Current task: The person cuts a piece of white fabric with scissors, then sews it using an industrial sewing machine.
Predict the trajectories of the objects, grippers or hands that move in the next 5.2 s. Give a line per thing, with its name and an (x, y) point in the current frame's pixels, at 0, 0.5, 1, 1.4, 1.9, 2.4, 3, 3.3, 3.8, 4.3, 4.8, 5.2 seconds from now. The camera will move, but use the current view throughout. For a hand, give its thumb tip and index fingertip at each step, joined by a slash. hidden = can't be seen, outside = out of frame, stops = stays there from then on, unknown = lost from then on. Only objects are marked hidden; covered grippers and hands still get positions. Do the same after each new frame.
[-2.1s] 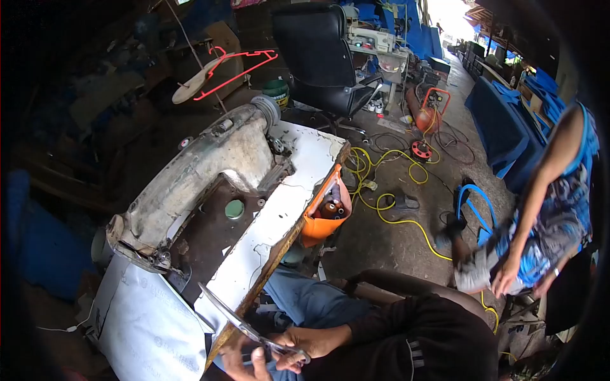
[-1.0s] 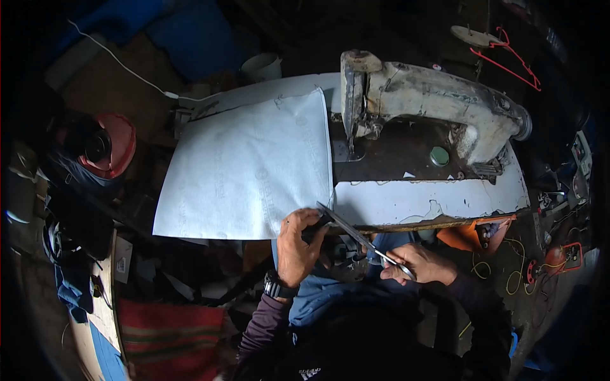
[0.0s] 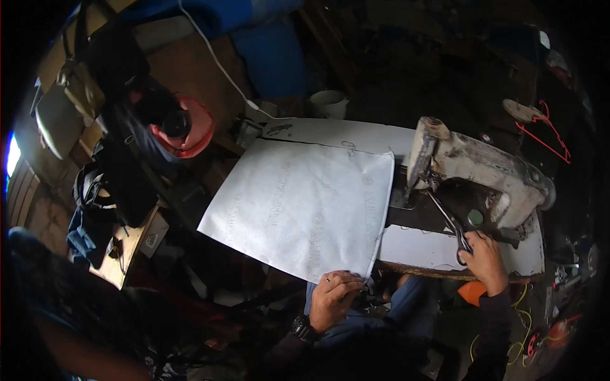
white fabric panel: (305, 208) (322, 219) (298, 216) (289, 206) (286, 221) (74, 328) hidden hidden hidden hidden hidden (92, 373)
large metal scissors: (453, 224) (460, 225) (448, 217) (453, 223) (415, 218) (374, 213) (166, 277) (114, 280) (114, 279) (121, 268) stops
left hand: (355, 288)/(360, 285) (354, 304)/(357, 288) (402, 205)/(398, 201) (406, 194)/(402, 195) (361, 230)/(361, 225) unknown
right hand: (462, 252)/(470, 239) (432, 236)/(437, 223) (458, 229)/(453, 215) (456, 237)/(456, 228) (428, 243)/(422, 235) (377, 221)/(369, 212) (170, 284)/(168, 278) (119, 283)/(118, 280) (116, 280)/(114, 274) (99, 349)/(99, 353) (65, 294)/(66, 292) (89, 317)/(93, 317)

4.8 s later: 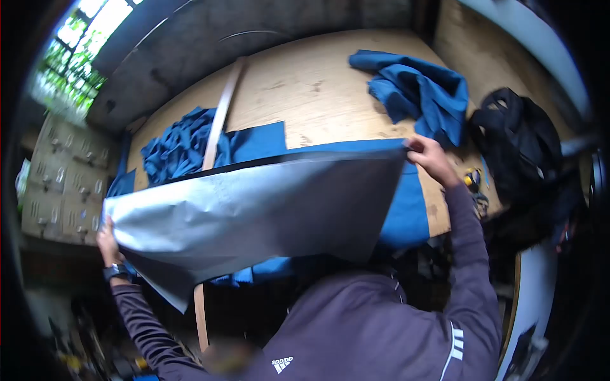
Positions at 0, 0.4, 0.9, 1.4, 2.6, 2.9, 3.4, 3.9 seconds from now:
white fabric panel: (257, 214) (269, 217) (266, 211) (247, 230) (222, 225) (204, 228) (195, 226) (223, 232)
left hand: (107, 215)/(115, 220) (166, 208)/(171, 210) (169, 210)/(174, 214) (163, 216)/(167, 223) (294, 232)/(290, 233) (286, 217)/(281, 217) (277, 197)/(275, 190) (238, 184)/(233, 174)
right hand: (406, 154)/(406, 149) (363, 169)/(365, 171) (344, 141)/(345, 137) (366, 186)/(350, 176) (305, 240)/(313, 229) (302, 219)/(302, 212) (291, 215)/(285, 191) (335, 178)/(328, 175)

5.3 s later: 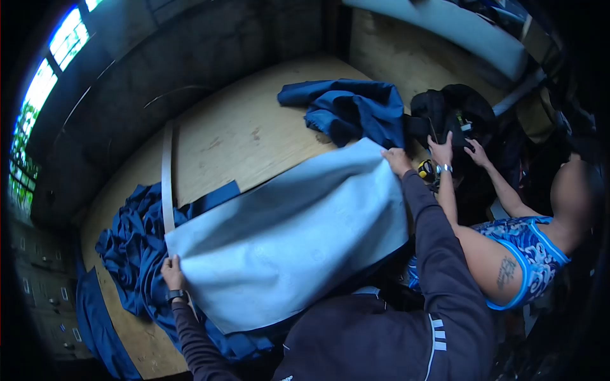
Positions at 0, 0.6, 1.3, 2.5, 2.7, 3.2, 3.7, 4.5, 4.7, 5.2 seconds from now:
white fabric panel: (291, 238) (301, 247) (308, 248) (298, 253) (298, 256) (312, 261) stops
yellow and black tape measure: (426, 170) (426, 170) (404, 193) (264, 228) (280, 216) (286, 207) (200, 252) (185, 259) (185, 254) (180, 252)
left hand: (175, 255)/(177, 263) (192, 270)/(191, 274) (205, 270)/(200, 268) (266, 227)/(267, 225) (284, 215)/(283, 213) (293, 203)/(290, 212) (205, 248)/(205, 247) (189, 251)/(187, 255) (190, 249)/(187, 250) (183, 248)/(183, 248)
right hand: (380, 151)/(386, 158) (395, 176)/(401, 174) (407, 190)/(406, 189) (373, 163)/(373, 167) (377, 164)/(375, 164) (379, 162)/(377, 160) (374, 157)/(373, 157) stops

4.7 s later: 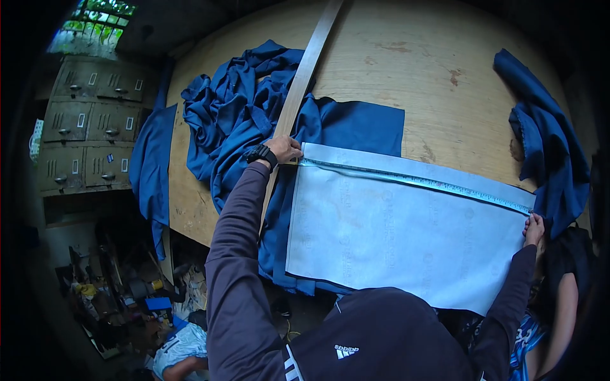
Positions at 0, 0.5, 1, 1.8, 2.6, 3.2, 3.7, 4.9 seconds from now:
white fabric panel: (402, 229) (402, 229) (402, 229) (402, 229) (402, 229) (407, 217) (436, 242) (411, 219)
yellow and black tape measure: (292, 156) (288, 150) (288, 152) (293, 152) (292, 152) (339, 278) (358, 293) (450, 275)
left hand: (302, 154)/(298, 150) (294, 148)/(293, 145) (298, 149)/(294, 147) (299, 149)/(295, 147) (298, 149)/(296, 147) (352, 282)/(348, 282) (371, 294)/(373, 299) (301, 249)/(283, 241)

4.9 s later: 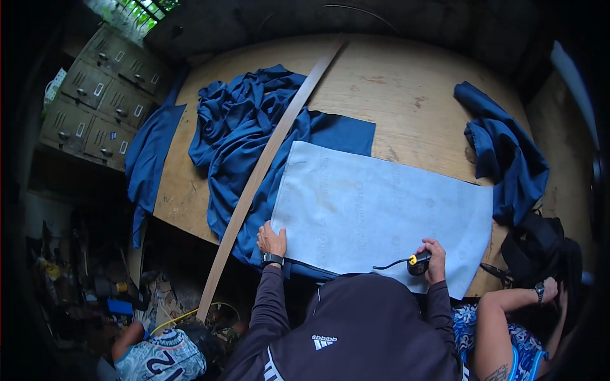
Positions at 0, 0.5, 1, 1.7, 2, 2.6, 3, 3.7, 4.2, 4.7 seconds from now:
white fabric panel: (379, 214) (429, 228) (499, 256) (464, 238) (453, 224) (402, 187) (404, 186) (390, 194) outside (403, 129)
yellow and black tape measure: (418, 262) hidden hidden hidden (550, 232) (469, 256) stops
large blue cloth: (329, 133) (329, 133) (350, 210) (320, 213) (229, 176) (245, 171) stops
left hand: (281, 229)/(266, 222) (423, 274)/(431, 266) (390, 183)/(389, 158) (297, 197)/(293, 194) (151, 142)/(149, 135) (333, 245)/(333, 242) (396, 254)/(395, 261) (341, 262)/(341, 257) unknown
right hand: (428, 242)/(423, 240) (445, 250)/(442, 252) (566, 303)/(568, 295) (545, 278)/(544, 268) (558, 211)/(553, 197) (469, 222)/(469, 233) (469, 182)/(470, 177) (449, 268)/(444, 265) unknown

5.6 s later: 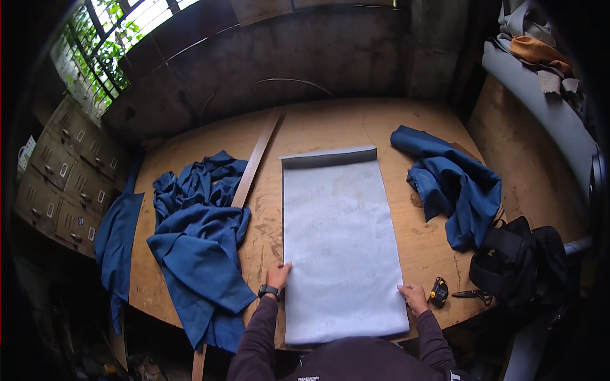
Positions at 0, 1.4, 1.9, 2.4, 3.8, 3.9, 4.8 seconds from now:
white fabric panel: (340, 248) (338, 229) (340, 241) (342, 246) (339, 251) stops
large metal scissors: (474, 294) (474, 294) (474, 294) (474, 294) (391, 330) (362, 332) (330, 337)
yellow and black tape measure: (438, 291) (438, 291) (438, 291) (438, 291) (347, 358) (325, 363) (295, 359)
left hand: (289, 262)/(286, 267) (288, 246)/(282, 243) (294, 327)/(285, 323) (291, 328)/(279, 319) (353, 364)/(359, 340) (331, 367)/(336, 345) (301, 365)/(299, 350)
right hand: (399, 286)/(400, 291) (393, 237)/(396, 236) (402, 317)/(406, 313) (425, 330)/(427, 327) (365, 356)/(371, 345) (340, 361)/(347, 352) (303, 360)/(312, 354)

